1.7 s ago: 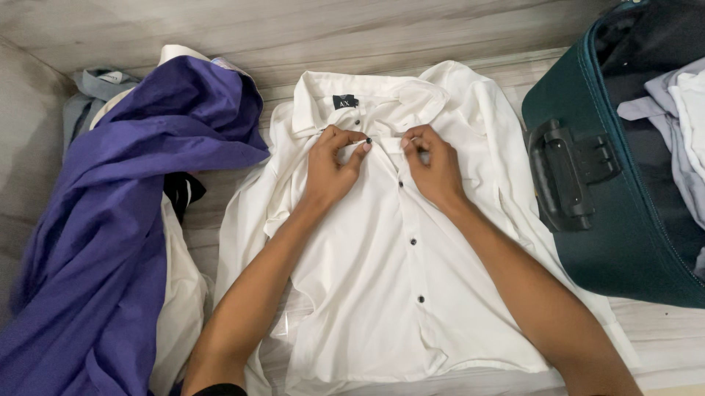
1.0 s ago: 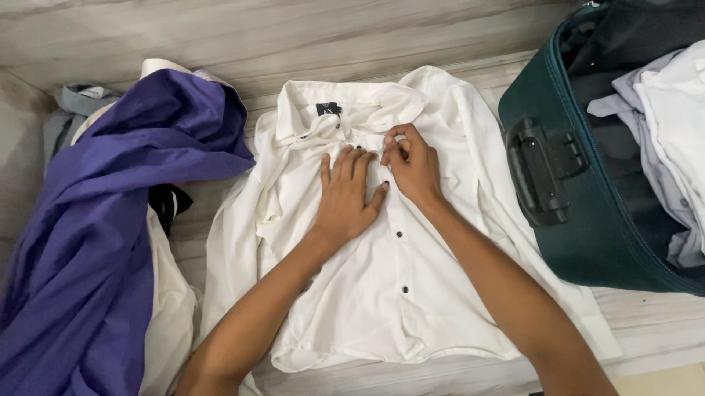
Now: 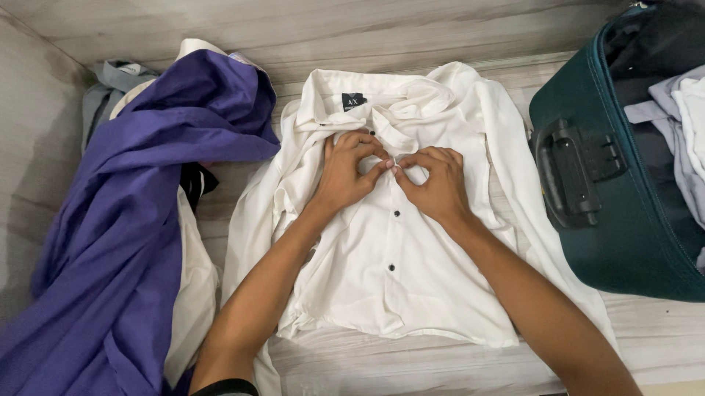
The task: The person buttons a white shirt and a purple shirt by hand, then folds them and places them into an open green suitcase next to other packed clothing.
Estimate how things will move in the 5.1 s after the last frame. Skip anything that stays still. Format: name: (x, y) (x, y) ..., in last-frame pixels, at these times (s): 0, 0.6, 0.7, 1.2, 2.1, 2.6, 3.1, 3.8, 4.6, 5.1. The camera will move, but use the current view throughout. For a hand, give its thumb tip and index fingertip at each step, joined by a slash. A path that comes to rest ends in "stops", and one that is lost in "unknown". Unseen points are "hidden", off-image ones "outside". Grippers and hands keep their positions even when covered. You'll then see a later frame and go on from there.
left hand: (389, 166)/(383, 160) (391, 179)/(389, 167) (391, 179)/(388, 166) (393, 177)/(387, 171) (398, 177)/(392, 166) (396, 173)/(386, 164) (390, 168)/(384, 160) (373, 150)/(366, 142) (388, 162)/(395, 158) (386, 174)/(405, 154)
right hand: (396, 171)/(403, 168) (403, 168)/(407, 167) (404, 168)/(408, 168) (399, 169)/(403, 167) (402, 162)/(404, 163) (408, 156)/(411, 159) (414, 152)/(416, 156) (430, 143)/(432, 149) (390, 181)/(404, 179) (402, 172)/(409, 173)

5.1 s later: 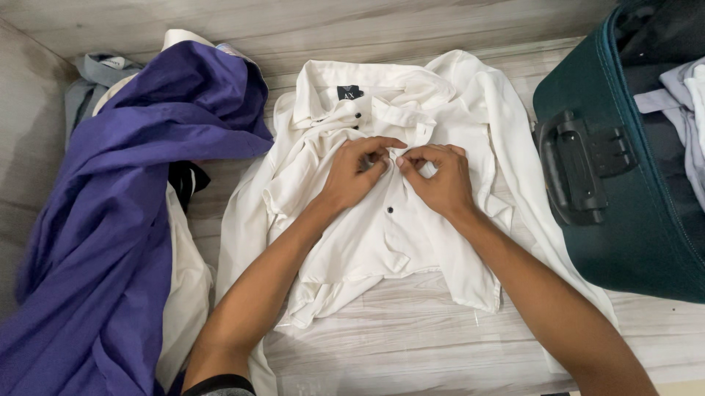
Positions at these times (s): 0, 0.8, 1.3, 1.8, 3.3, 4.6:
cream-white shirt with black buttons: (391, 192) (393, 192) (395, 182) (399, 184) (400, 187) (399, 235)
left hand: (383, 165)/(402, 145) (397, 165)/(391, 157) (356, 143)/(366, 133) (392, 172)/(392, 164) (403, 163)/(398, 155) (352, 143)/(359, 159)
right hand: (399, 163)/(406, 164) (410, 155)/(413, 153) (446, 129)/(445, 132) (419, 147)/(431, 141) (415, 155)/(415, 151) (466, 102)/(464, 100)

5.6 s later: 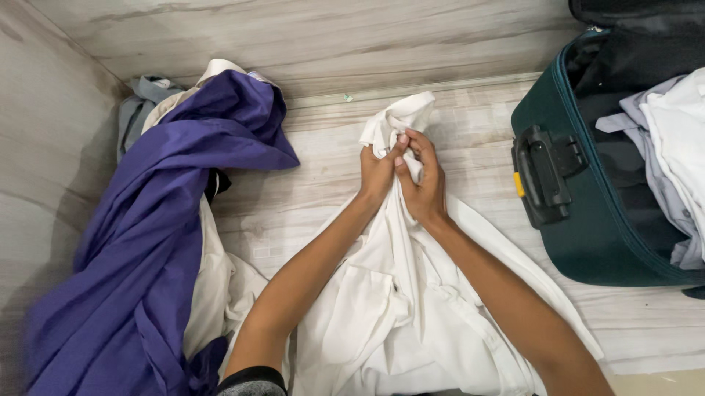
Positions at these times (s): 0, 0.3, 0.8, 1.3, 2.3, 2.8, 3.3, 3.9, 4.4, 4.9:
cream-white shirt with black buttons: (399, 275) (406, 255) (402, 260) (364, 238) (143, 275) (141, 254) (120, 238) stops
purple shirt: (152, 231) (152, 231) (152, 231) (152, 231) (175, 226) (182, 219) (201, 218) stops
white shirt with pale buttons: (679, 148) (679, 148) (679, 148) (679, 148) (679, 148) (679, 148) (679, 148) (679, 148) outside (700, 154)
left hand: (405, 137)/(402, 132) (384, 97)/(401, 101) (344, 96)/(345, 95) (300, 84)/(275, 70) (174, 131)/(147, 84) (177, 132)/(162, 84) (302, 217)/(303, 177) (664, 212)/(645, 207) (671, 116)/(655, 89) (649, 112)/(639, 96)
right hand: (401, 158)/(408, 133) (411, 153)/(425, 125) (401, 247)/(385, 235) (411, 366)/(398, 266) (197, 235)/(211, 175) (235, 193)/(256, 151) (352, 221)/(352, 175) outside outside outside

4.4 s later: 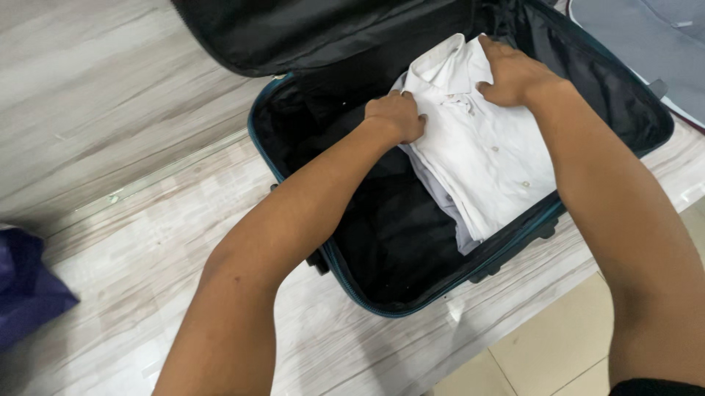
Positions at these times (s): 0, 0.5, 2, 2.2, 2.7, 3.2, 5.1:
white shirt with pale buttons: (479, 143) (469, 137) outside outside (170, 383) (169, 374) (240, 301)
left hand: (422, 121)/(405, 101) (406, 122)/(397, 110) outside outside outside outside/(118, 375) unknown
right hand: (481, 88)/(489, 34) (470, 86)/(476, 58) outside outside (207, 342)/(199, 309) (224, 347)/(237, 314) (225, 148)/(225, 128)

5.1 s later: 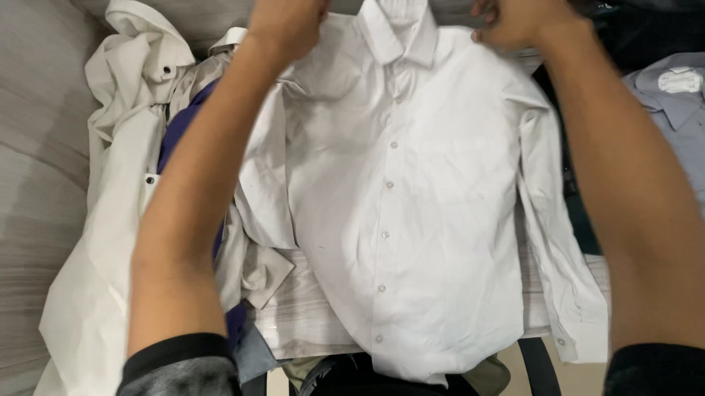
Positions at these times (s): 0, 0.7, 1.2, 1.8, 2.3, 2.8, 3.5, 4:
white shirt with pale buttons: (408, 192) (396, 212) (396, 210) (392, 207) (394, 207) (392, 207) (394, 200) (402, 197)
right hand: (477, 34)/(485, 12) (385, 102)/(403, 89) (385, 110)/(392, 93) (380, 107)/(393, 108) (384, 102)/(391, 101) (393, 97)/(395, 97) (428, 68)/(428, 71) (407, 67)/(413, 69)

